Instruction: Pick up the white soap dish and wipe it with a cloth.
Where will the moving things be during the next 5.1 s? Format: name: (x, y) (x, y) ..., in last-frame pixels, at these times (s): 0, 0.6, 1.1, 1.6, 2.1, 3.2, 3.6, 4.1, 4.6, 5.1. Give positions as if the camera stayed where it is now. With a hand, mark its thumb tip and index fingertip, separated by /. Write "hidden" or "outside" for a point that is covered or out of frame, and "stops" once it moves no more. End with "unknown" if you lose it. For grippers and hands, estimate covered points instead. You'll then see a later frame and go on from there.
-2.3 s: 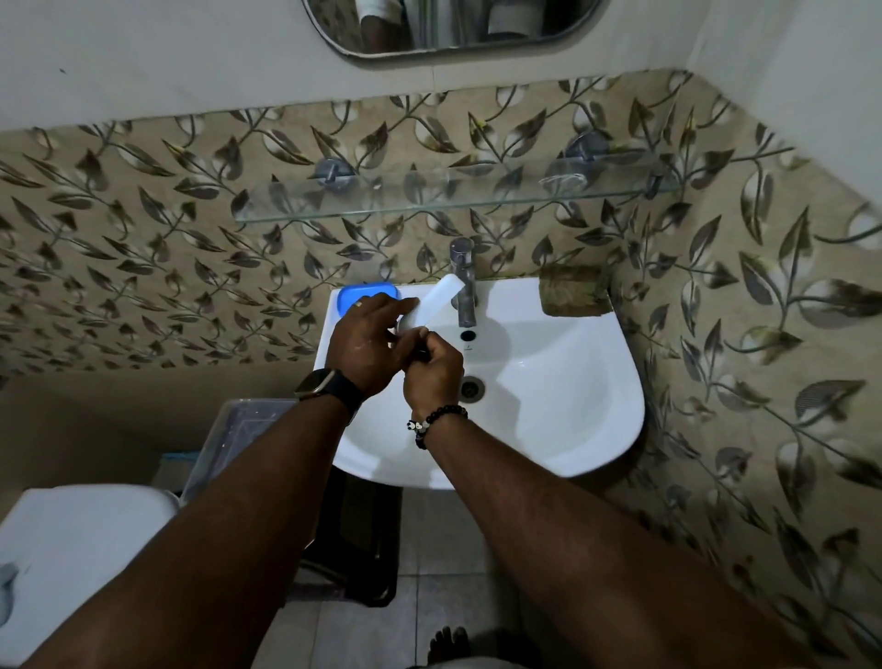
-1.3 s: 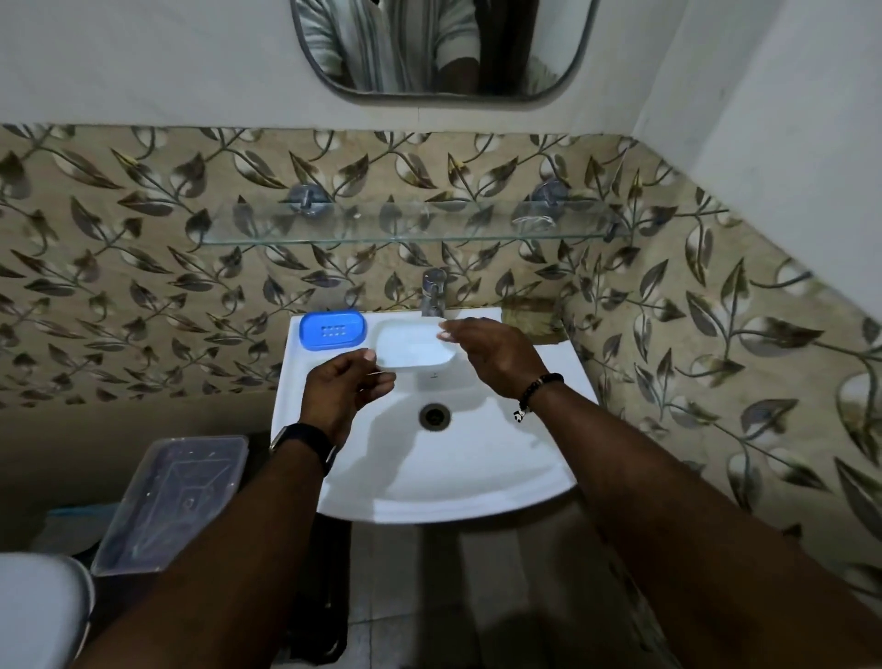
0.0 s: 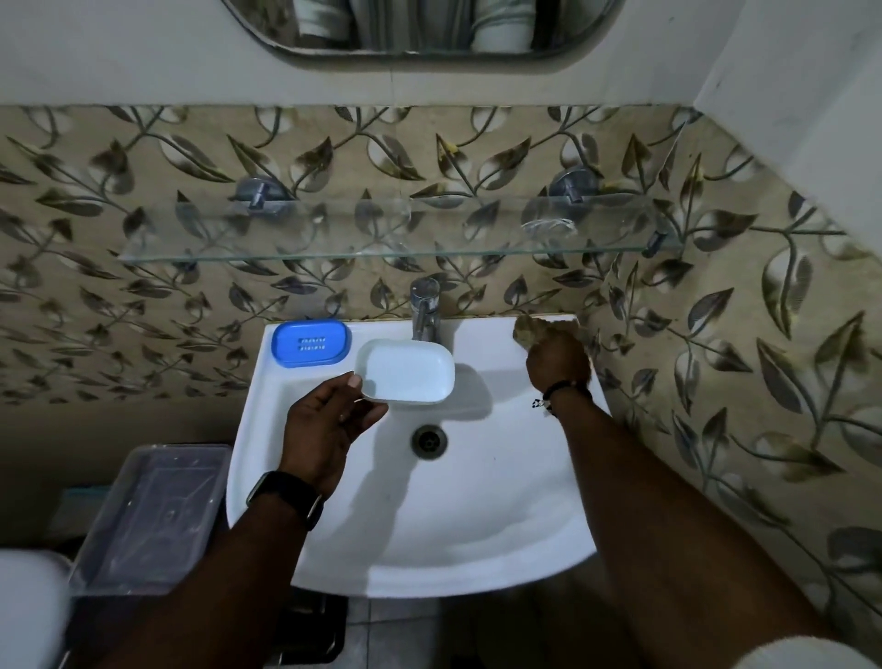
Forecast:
white soap dish: (405, 371) (421, 367) (393, 377) (368, 349) (368, 349) (378, 355) (369, 378) (379, 359) (390, 337) (395, 359)
olive-brown cloth: (537, 331) (399, 372) (395, 367) (371, 341) (365, 357) (360, 375) (384, 354) (354, 363) (434, 367) (443, 318)
left hand: (359, 382)/(366, 378) (374, 394)/(386, 392) (357, 393)/(368, 397) (335, 369)/(348, 371) (332, 365)/(345, 369) (332, 377)/(338, 366) (321, 362)/(332, 365) (359, 373)/(365, 373) (355, 368)/(360, 380) (362, 338)/(381, 321)
right hand: (550, 339)/(543, 338) (375, 427)/(391, 406) (367, 410)/(394, 388) (352, 387)/(377, 352) (367, 397)/(368, 369) (383, 403)/(362, 375) (368, 388)/(360, 360) (388, 376)/(362, 349) (431, 336)/(431, 324) (418, 326)/(430, 321)

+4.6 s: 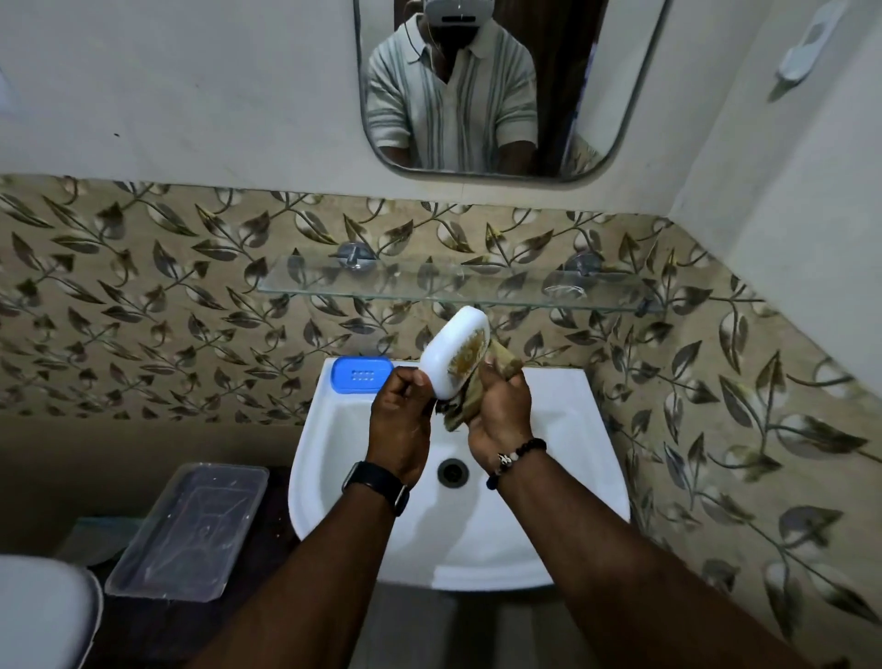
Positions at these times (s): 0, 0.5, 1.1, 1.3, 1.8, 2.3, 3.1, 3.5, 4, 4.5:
white soap dish: (455, 352) (454, 371) (455, 369) (469, 357) (464, 361) (447, 365) (469, 384) (485, 414) (437, 414) (412, 406)
olive-brown cloth: (480, 382) (489, 344) (498, 339) (442, 354) (438, 372) (470, 402) (519, 404) (517, 444) (462, 464) (415, 459)
left hand: (429, 371)/(429, 382) (435, 351)/(446, 343) (422, 367)/(441, 362) (433, 375)/(444, 355) (412, 372)/(432, 365) (413, 370)/(433, 364) (452, 410)/(449, 413) (449, 436)/(453, 429) (410, 430)/(397, 406) (381, 412)/(370, 398)
right hand: (480, 357)/(480, 349) (472, 347)/(480, 346) (493, 362)/(497, 345) (439, 391)/(427, 357) (447, 404)/(428, 378) (488, 385)/(479, 381) (525, 398)/(529, 378) (524, 388)/(511, 386) (472, 414)/(474, 421) (424, 432)/(437, 419)

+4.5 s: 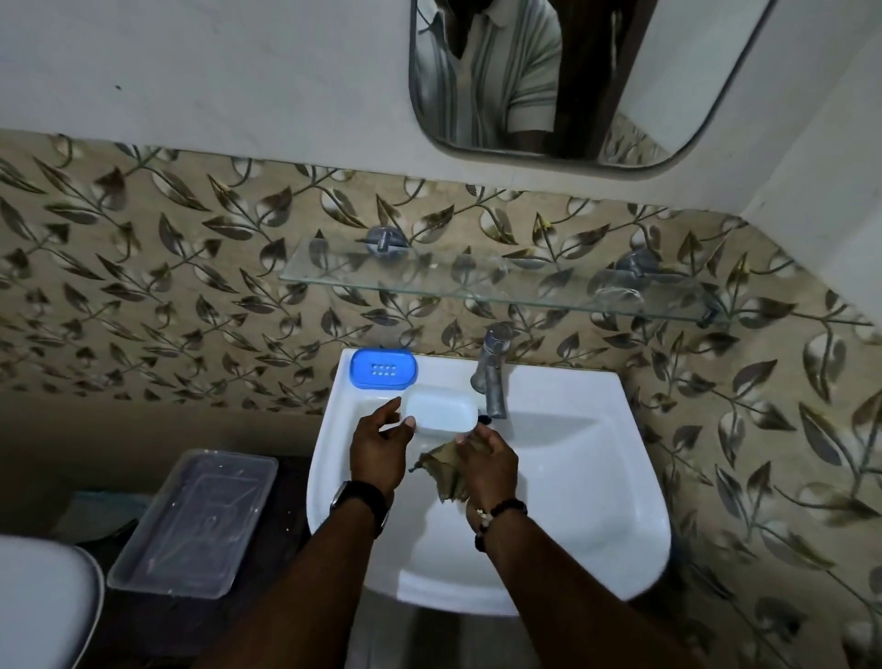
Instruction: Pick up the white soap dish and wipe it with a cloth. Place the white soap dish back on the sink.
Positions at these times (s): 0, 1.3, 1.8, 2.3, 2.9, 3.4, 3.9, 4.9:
white soap dish: (440, 410) (437, 376) stops
olive-brown cloth: (444, 469) (442, 449) (524, 383) (606, 401) (603, 393) (592, 386) (596, 384) (596, 395)
left hand: (409, 418)/(396, 400) (430, 427)/(435, 454) (508, 377)/(509, 367) (588, 396)/(593, 382) (579, 405)/(590, 379) (588, 420)/(589, 399) (613, 417)/(601, 395) (412, 410)/(390, 366)
right hand: (455, 440)/(468, 426) (447, 438)/(454, 414) (543, 375)/(556, 370) (636, 390)/(648, 380) (637, 393)/(633, 380) (595, 419)/(596, 392) (615, 420)/(617, 387) (417, 402)/(442, 351)

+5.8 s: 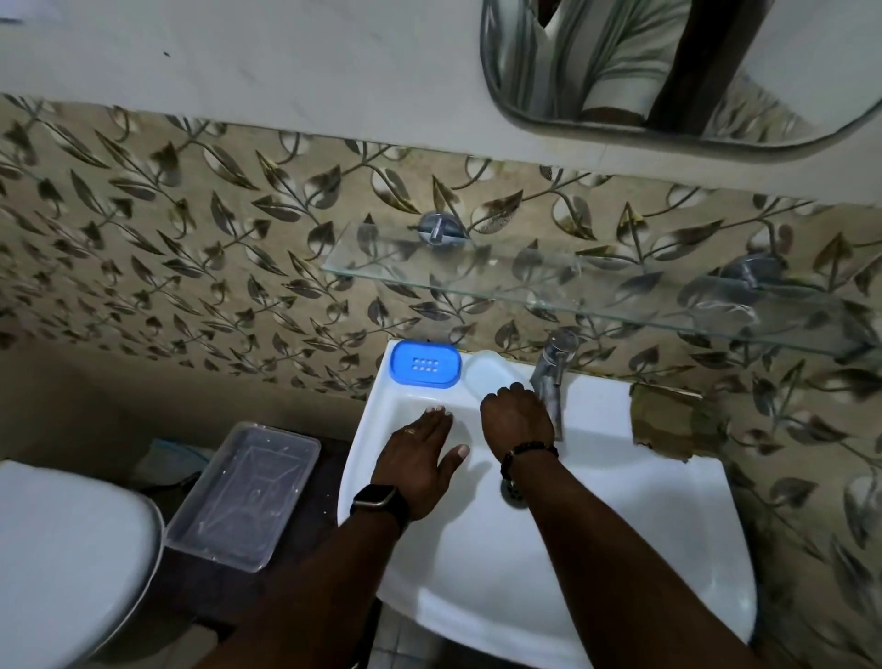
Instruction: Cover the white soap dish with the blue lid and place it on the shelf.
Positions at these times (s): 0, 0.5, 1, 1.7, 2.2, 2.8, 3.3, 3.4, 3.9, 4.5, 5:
white soap dish: (493, 379) (446, 378) (383, 416) (356, 426) (360, 425) (401, 424) (394, 419) (395, 420) (421, 424) (393, 408) (444, 236)
blue soap dish lid: (425, 364) (425, 364) (425, 364) (416, 361) (421, 358) (403, 406) (409, 403) (413, 403) (424, 396) (393, 386) (442, 185)
left hand: (460, 443)/(445, 408) (406, 393)/(437, 390) (333, 410)/(390, 397) (300, 422)/(352, 401) (306, 420)/(356, 399) (346, 398)/(410, 382) (375, 388)/(432, 385) (376, 386)/(434, 384) (395, 381)/(441, 380) (312, 358)/(363, 378) (398, 255)/(376, 207)
right hand: (504, 408)/(496, 413) (473, 422)/(462, 419) (403, 456)/(398, 447) (431, 412)/(419, 360) (454, 379)/(438, 348) (428, 384)/(419, 374) (384, 447)/(416, 366) (388, 445)/(419, 366) (422, 453)/(437, 370) (389, 447)/(421, 396) (486, 232)/(512, 203)

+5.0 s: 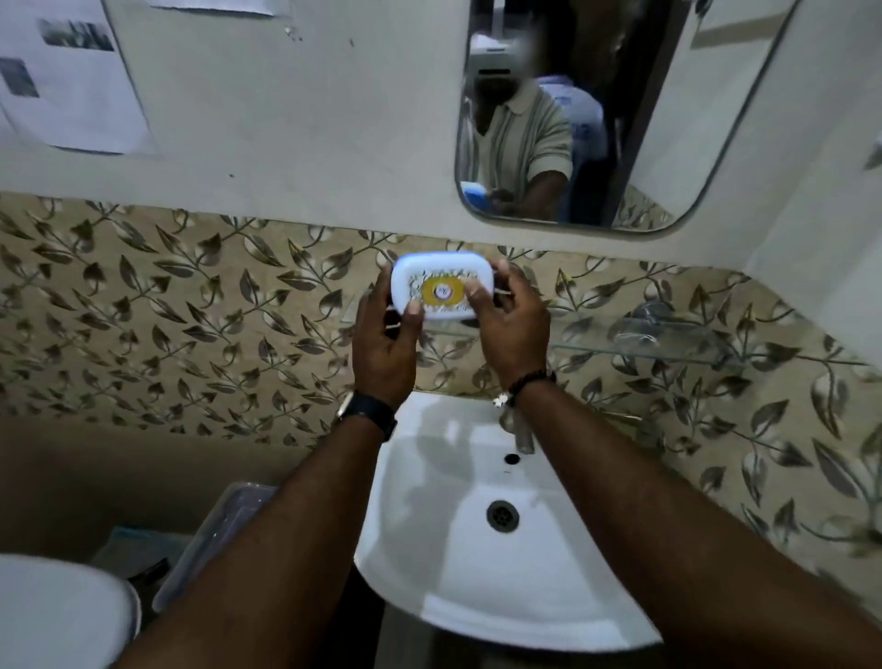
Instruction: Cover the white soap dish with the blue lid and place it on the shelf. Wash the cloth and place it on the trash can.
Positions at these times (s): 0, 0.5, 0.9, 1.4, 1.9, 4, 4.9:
white soap dish: (442, 287) (548, 259) (541, 284) (539, 304) (539, 305) (539, 305) hidden
olive-brown cloth: (627, 428) (627, 428) (627, 428) (627, 428) (627, 428) (487, 362) (206, 470)
blue soap dish lid: (441, 255) (550, 291) (544, 311) (540, 326) (542, 326) (542, 326) hidden
left hand: (413, 300)/(395, 271) (528, 275)/(508, 262) (522, 285)/(505, 283) (523, 296)/(495, 301) (636, 387)/(631, 369) (472, 373)/(451, 361) (185, 492)/(170, 487)
right hand: (470, 283)/(484, 266) (591, 236)/(587, 269) (588, 270)/(575, 293) (573, 301)/(572, 314) (677, 355)/(672, 360) (498, 369)/(514, 349) (210, 447)/(216, 440)

